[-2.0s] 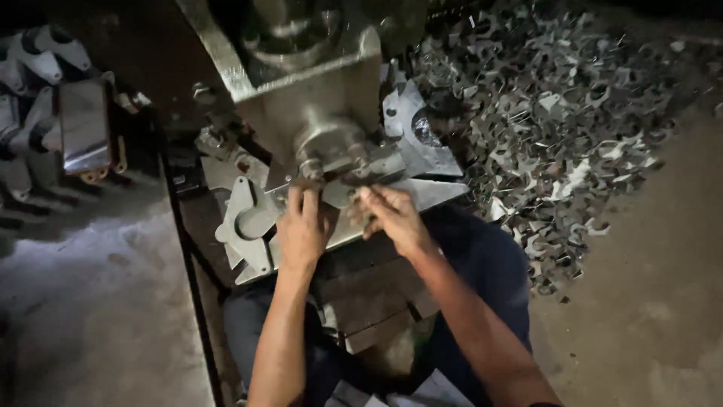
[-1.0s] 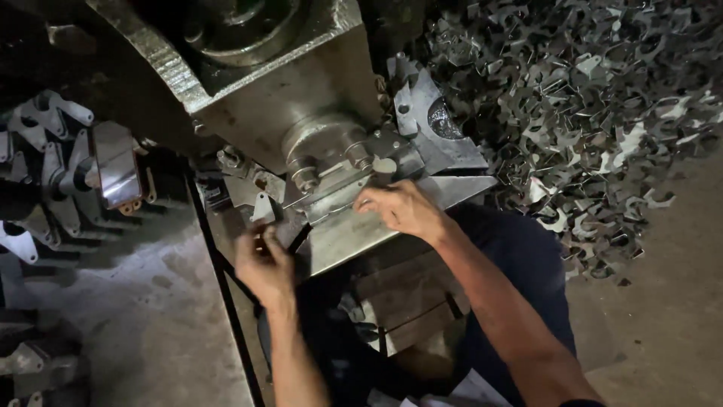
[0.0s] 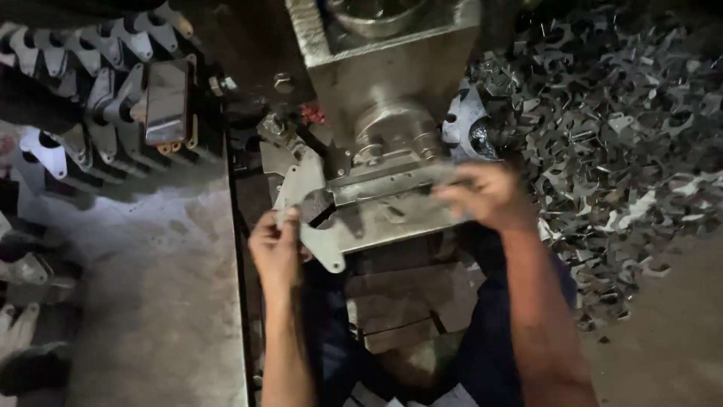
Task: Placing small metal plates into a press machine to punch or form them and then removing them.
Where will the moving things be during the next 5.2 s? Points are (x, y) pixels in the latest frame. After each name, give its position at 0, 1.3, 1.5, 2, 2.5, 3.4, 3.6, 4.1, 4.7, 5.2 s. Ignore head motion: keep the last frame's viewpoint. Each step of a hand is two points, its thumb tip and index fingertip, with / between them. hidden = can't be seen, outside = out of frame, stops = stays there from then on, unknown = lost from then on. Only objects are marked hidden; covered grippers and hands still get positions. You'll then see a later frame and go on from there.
flat notched metal plate: (300, 209) (356, 187) (358, 186) (399, 179) (416, 181) (475, 153) (493, 141) (514, 167) hidden hidden
flat notched metal plate: hidden (286, 209) (286, 209) (286, 209) (286, 209) (301, 185) (298, 188) (322, 202) (360, 199) (354, 189)
left hand: (294, 211)/(295, 224) (341, 206)/(337, 215) (352, 208)/(347, 215) (379, 193)/(376, 177) (375, 201)/(376, 194) (301, 198)/(279, 211) (293, 198)/(277, 217) (309, 206)/(303, 217) (348, 182)/(344, 204) (351, 210)/(347, 220)
right hand: (451, 185)/(448, 181) (391, 203)/(389, 212) (389, 200)/(387, 208) (429, 180)/(417, 172) (411, 203)/(404, 201) (415, 187)/(415, 167) (426, 169)/(439, 146) (476, 207)/(471, 199) (382, 215)/(376, 226) (380, 211)/(377, 224)

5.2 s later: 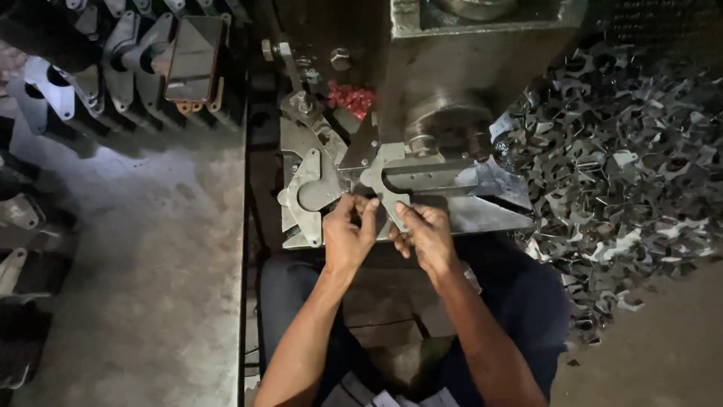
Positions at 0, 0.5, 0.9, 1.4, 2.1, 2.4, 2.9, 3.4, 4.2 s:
flat notched metal plate: (380, 181) (394, 195) (412, 199) (443, 180) (452, 178) (471, 172) (624, 102) hidden hidden
flat notched metal plate: (294, 197) (294, 197) (294, 197) (294, 197) (302, 182) (302, 199) (383, 203) (383, 198) (407, 193)
left hand: (373, 201)/(366, 210) (382, 211)/(376, 198) (390, 192)/(385, 193) (375, 201)/(378, 192) (302, 189)/(278, 206) (303, 188)/(284, 195) (377, 207)/(371, 224) (372, 175)/(370, 198) (387, 199)/(379, 178)
right hand: (400, 207)/(394, 220) (438, 191)/(403, 217) (454, 198)/(439, 190) (448, 201)/(433, 193) (448, 196)/(433, 181) (447, 181)/(463, 172) (615, 165)/(590, 158) (405, 215)/(400, 221) (439, 196)/(410, 212)

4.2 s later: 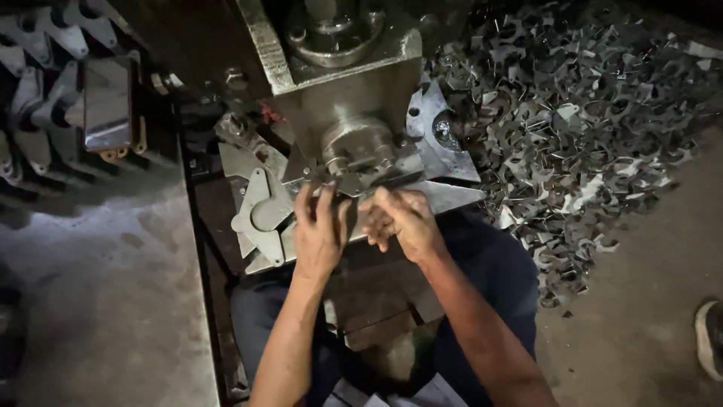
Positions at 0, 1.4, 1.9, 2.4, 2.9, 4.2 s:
flat notched metal plate: (361, 190) (408, 161) (402, 150) (484, 153) hidden hidden
flat notched metal plate: (246, 219) (272, 192) (264, 201) (331, 207) (332, 188) (377, 174)
left hand: (339, 201)/(324, 183) (270, 205)/(245, 217) (257, 199)/(241, 208) (328, 208)/(318, 223) (326, 177)/(322, 198) (357, 194)/(361, 194)
right hand: (389, 188)/(365, 209) (398, 187)/(384, 183) (409, 162)/(409, 154) (503, 152)/(497, 155) (367, 205)/(367, 214) (384, 211)/(373, 212)

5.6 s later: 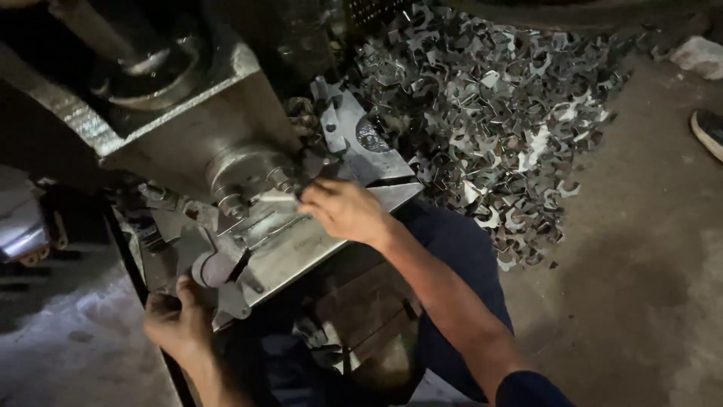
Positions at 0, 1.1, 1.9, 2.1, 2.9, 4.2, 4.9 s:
flat notched metal plate: (201, 287) (246, 257) (245, 267) (262, 244) (295, 197) hidden hidden
flat notched metal plate: hidden (166, 321) (166, 321) (166, 321) (189, 279) (230, 265) (226, 260)
left hand: (188, 274)/(189, 293) (236, 265)/(248, 273) (230, 265)/(233, 268) (258, 256)/(266, 258) (184, 288)/(172, 317) (216, 255)/(225, 266) (224, 282)/(218, 282)
right hand: (306, 210)/(309, 202) (279, 262)/(282, 271) (299, 234)/(273, 230) (292, 259)/(286, 263) (291, 228)/(280, 229) (269, 264)/(270, 269) (264, 252)/(265, 261)

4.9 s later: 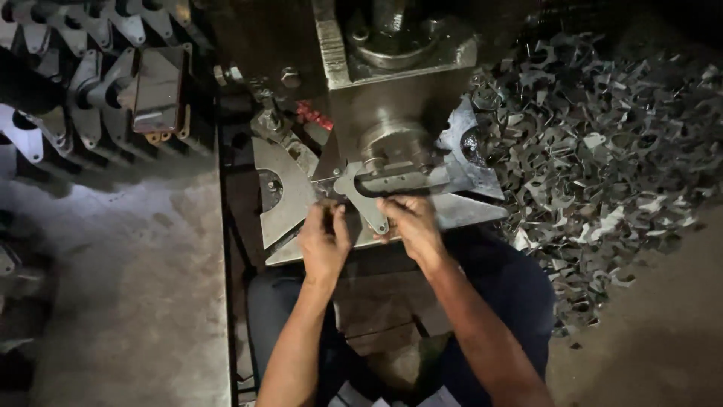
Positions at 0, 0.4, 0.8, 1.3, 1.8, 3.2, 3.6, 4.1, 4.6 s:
flat notched metal plate: (352, 190) (383, 182) (383, 190) (436, 167) (425, 163) hidden hidden hidden hidden
left hand: (340, 208)/(335, 205) (363, 194)/(363, 174) (373, 200)/(380, 189) (384, 205)/(390, 201) (385, 206)/(390, 203) (340, 237)/(327, 229) outside outside outside
right hand: (382, 200)/(377, 208) (405, 194)/(393, 187) (396, 222)/(387, 223) (421, 196)/(406, 190) (405, 188)/(408, 166) (400, 203)/(398, 212) (398, 204)/(393, 207) (382, 222)/(379, 225) (380, 228)/(375, 230)

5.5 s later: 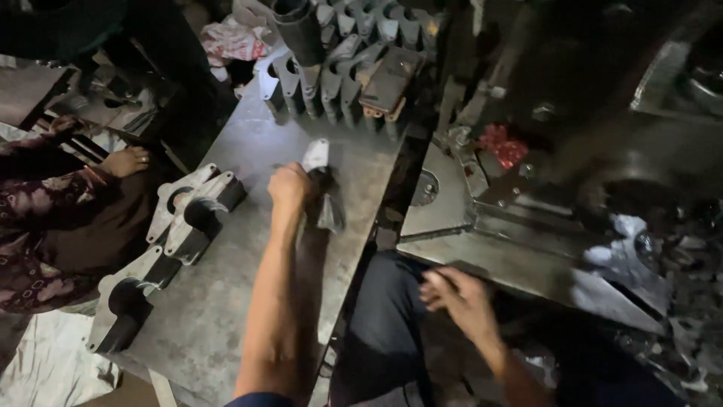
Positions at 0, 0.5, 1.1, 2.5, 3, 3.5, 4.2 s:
stack of notched metal plates: (319, 184) (396, 216) (440, 223) (447, 218) (446, 215) (445, 226) (446, 221)
left hand: (311, 173)/(297, 174) (395, 212)/(380, 212) (442, 216)/(429, 205) (428, 203)/(435, 199) (435, 210)/(435, 192) (434, 205)/(417, 199) (495, 260)/(483, 268)
right hand: (435, 276)/(426, 276) (398, 260)/(399, 256) (448, 259)/(437, 258) (457, 215)/(471, 195) (458, 210)/(472, 192) (473, 272)/(473, 260) (618, 357)/(621, 358)

